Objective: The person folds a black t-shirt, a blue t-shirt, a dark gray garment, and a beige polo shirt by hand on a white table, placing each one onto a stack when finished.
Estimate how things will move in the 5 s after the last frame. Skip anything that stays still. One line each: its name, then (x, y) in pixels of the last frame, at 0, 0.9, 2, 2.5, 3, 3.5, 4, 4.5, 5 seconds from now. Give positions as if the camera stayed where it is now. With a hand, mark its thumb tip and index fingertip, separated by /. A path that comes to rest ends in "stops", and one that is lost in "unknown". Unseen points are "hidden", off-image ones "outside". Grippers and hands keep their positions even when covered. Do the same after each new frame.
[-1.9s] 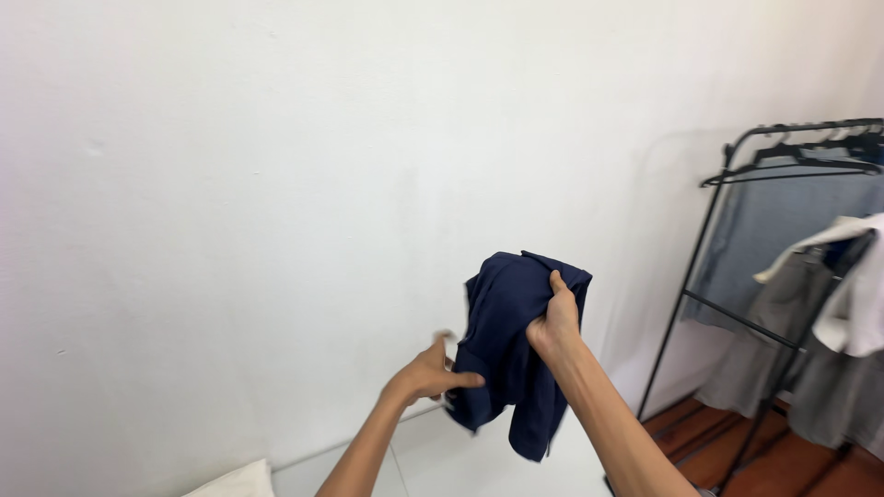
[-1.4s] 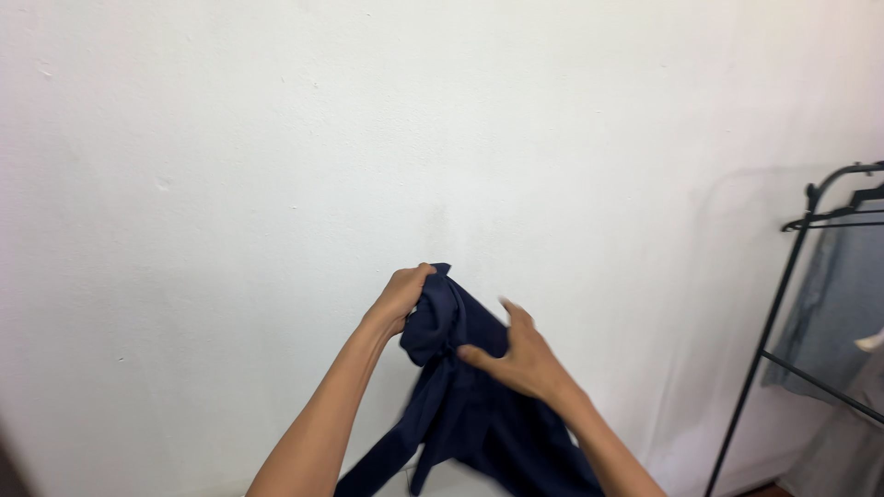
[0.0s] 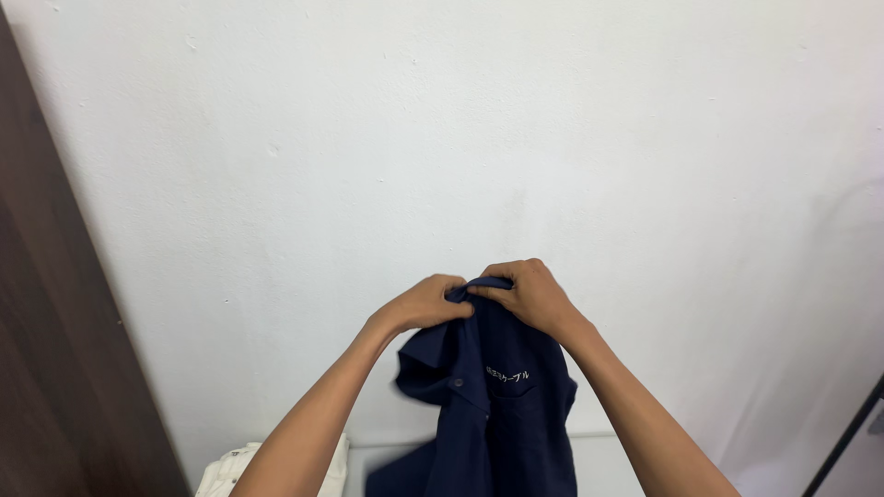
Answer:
navy blue polo shirt: (490, 400) (493, 404) (460, 419) (472, 409) (452, 396) (428, 379) (453, 428) (450, 423) (465, 398)
left hand: (473, 315)/(469, 308) (488, 339)/(479, 314) (458, 339)/(451, 340) (457, 297)/(454, 322) (460, 293)/(456, 299) (400, 217)/(404, 235) (342, 305)/(334, 300) (336, 314)/(327, 302) (340, 409)/(344, 399)
right hand: (476, 290)/(478, 289) (481, 314)/(489, 315) (485, 337)/(492, 338) (492, 288)/(508, 325) (517, 340)/(477, 342) (480, 424)/(477, 419) (569, 390)/(578, 385) (602, 352)/(601, 354) (674, 417)/(669, 422)

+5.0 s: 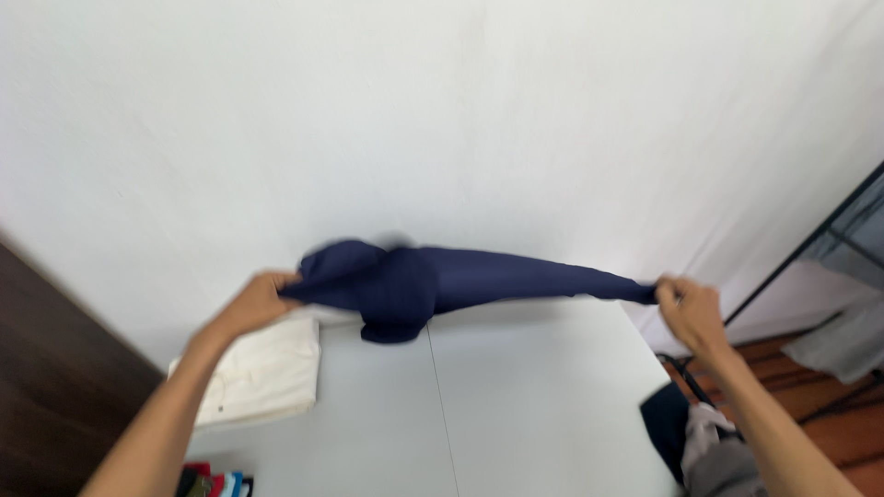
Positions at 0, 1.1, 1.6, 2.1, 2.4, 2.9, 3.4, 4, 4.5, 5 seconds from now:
navy blue polo shirt: (442, 283) (480, 437) (478, 418) (481, 423) (485, 431) (481, 419) (482, 418) (486, 407) (474, 358) (480, 359)
left hand: (305, 305)/(309, 293) outside (352, 423)/(340, 427) (343, 472)/(341, 484) (329, 489)/outside (341, 463)/(324, 460) (394, 377)/(373, 353) (392, 344)/(371, 347) (373, 333)/(356, 320) (360, 426)/(342, 428)
right hand: (665, 285)/(657, 289) outside (627, 439)/(644, 437) (660, 465)/(664, 464) outside (636, 472)/(666, 481) (587, 412)/(607, 394) (595, 349)/(617, 349) (586, 320)/(599, 310) (623, 396)/(647, 399)

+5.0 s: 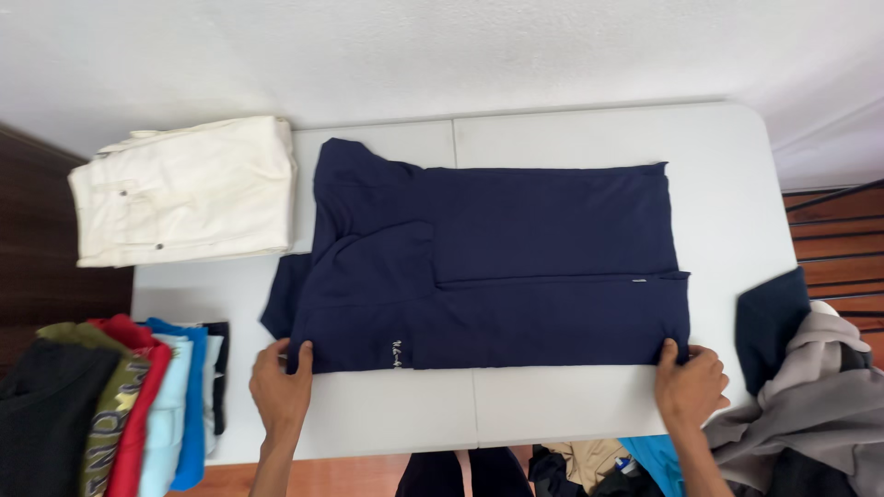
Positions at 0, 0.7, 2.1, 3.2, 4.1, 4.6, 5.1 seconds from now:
navy blue polo shirt: (483, 269) (477, 287) (494, 282) (500, 271) (489, 276) (491, 280) (466, 273)
left hand: (305, 343)/(282, 341) (317, 360)/(300, 334) (353, 264)/(343, 250) (346, 238)/(346, 227) (339, 300)/(310, 313) (328, 290)/(321, 294) (326, 267)/(306, 250)
right hand: (667, 342)/(698, 350) (645, 349)/(673, 323) (405, 264)/(428, 255) (421, 257)/(422, 225) (418, 297)/(434, 287) (422, 295)/(437, 295) (482, 263)/(490, 245)

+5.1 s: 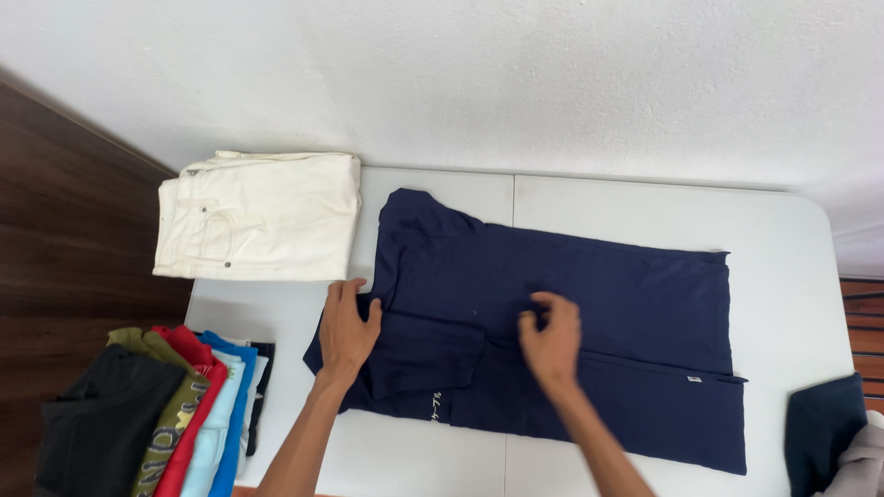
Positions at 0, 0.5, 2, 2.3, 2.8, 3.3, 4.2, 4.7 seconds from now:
navy blue polo shirt: (511, 324) (531, 332) (514, 374) (543, 381) (544, 378) (535, 377) (518, 371) (514, 370)
left hand: (377, 299)/(361, 280) (419, 236)/(394, 226) (396, 357)/(391, 321) (409, 347)/(417, 315) (387, 344)/(382, 324) (370, 338)/(368, 318) (416, 343)/(409, 306) (416, 349)/(406, 306)
right hand: (528, 315)/(537, 298) (685, 298)/(694, 250) (586, 386)/(585, 358) (460, 370)/(474, 315) (464, 340)/(477, 349) (470, 341)/(479, 352) (707, 415)/(707, 396) (699, 364)/(723, 374)

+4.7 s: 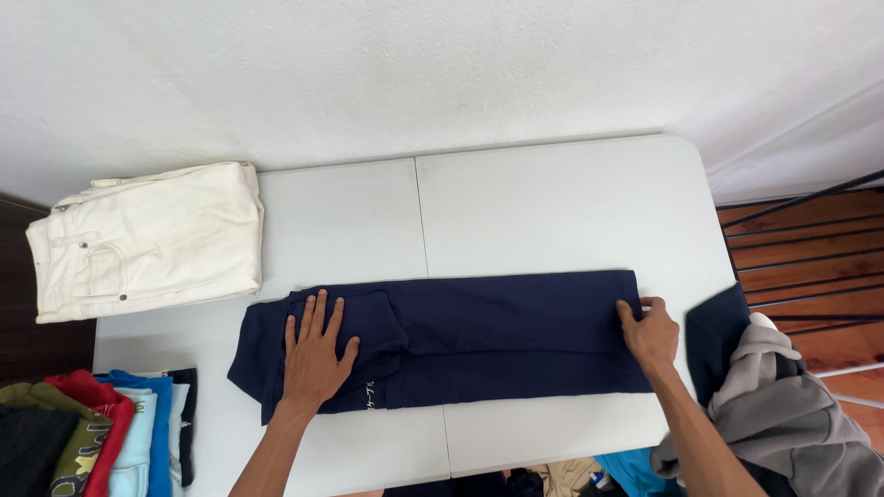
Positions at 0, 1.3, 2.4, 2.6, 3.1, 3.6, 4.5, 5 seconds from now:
navy blue polo shirt: (456, 341) (452, 344) (367, 346) (362, 347) (311, 357) (319, 348) (308, 387) (283, 436)
left hand: (355, 340)/(337, 301) (404, 347)/(394, 310) (261, 365)/(238, 323) (317, 387)/(314, 346) (265, 356)/(284, 344) (294, 385)/(274, 348) (266, 422)/(278, 408) (246, 486)/(256, 480)
right hand: (621, 301)/(644, 306) (614, 320)/(642, 313) (437, 349)/(463, 350) (428, 346)/(446, 341) (290, 370)/(299, 341) (311, 351)/(349, 314) (317, 416)/(313, 393) (272, 411)/(271, 371)

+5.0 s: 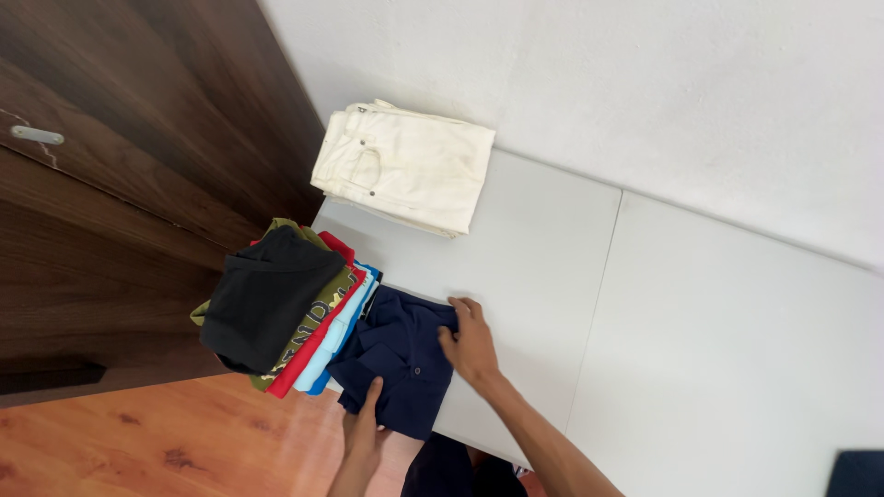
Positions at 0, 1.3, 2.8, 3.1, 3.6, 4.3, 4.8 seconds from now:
navy blue polo shirt: (401, 359) (405, 341) (405, 341) (405, 341) (405, 341) (405, 341) hidden
left hand: (379, 380)/(372, 382) (509, 473)/(516, 467) outside outside outside (821, 242)/(816, 208) outside
right hand: (440, 331)/(448, 299) (564, 496)/(559, 475) outside outside outside outside outside

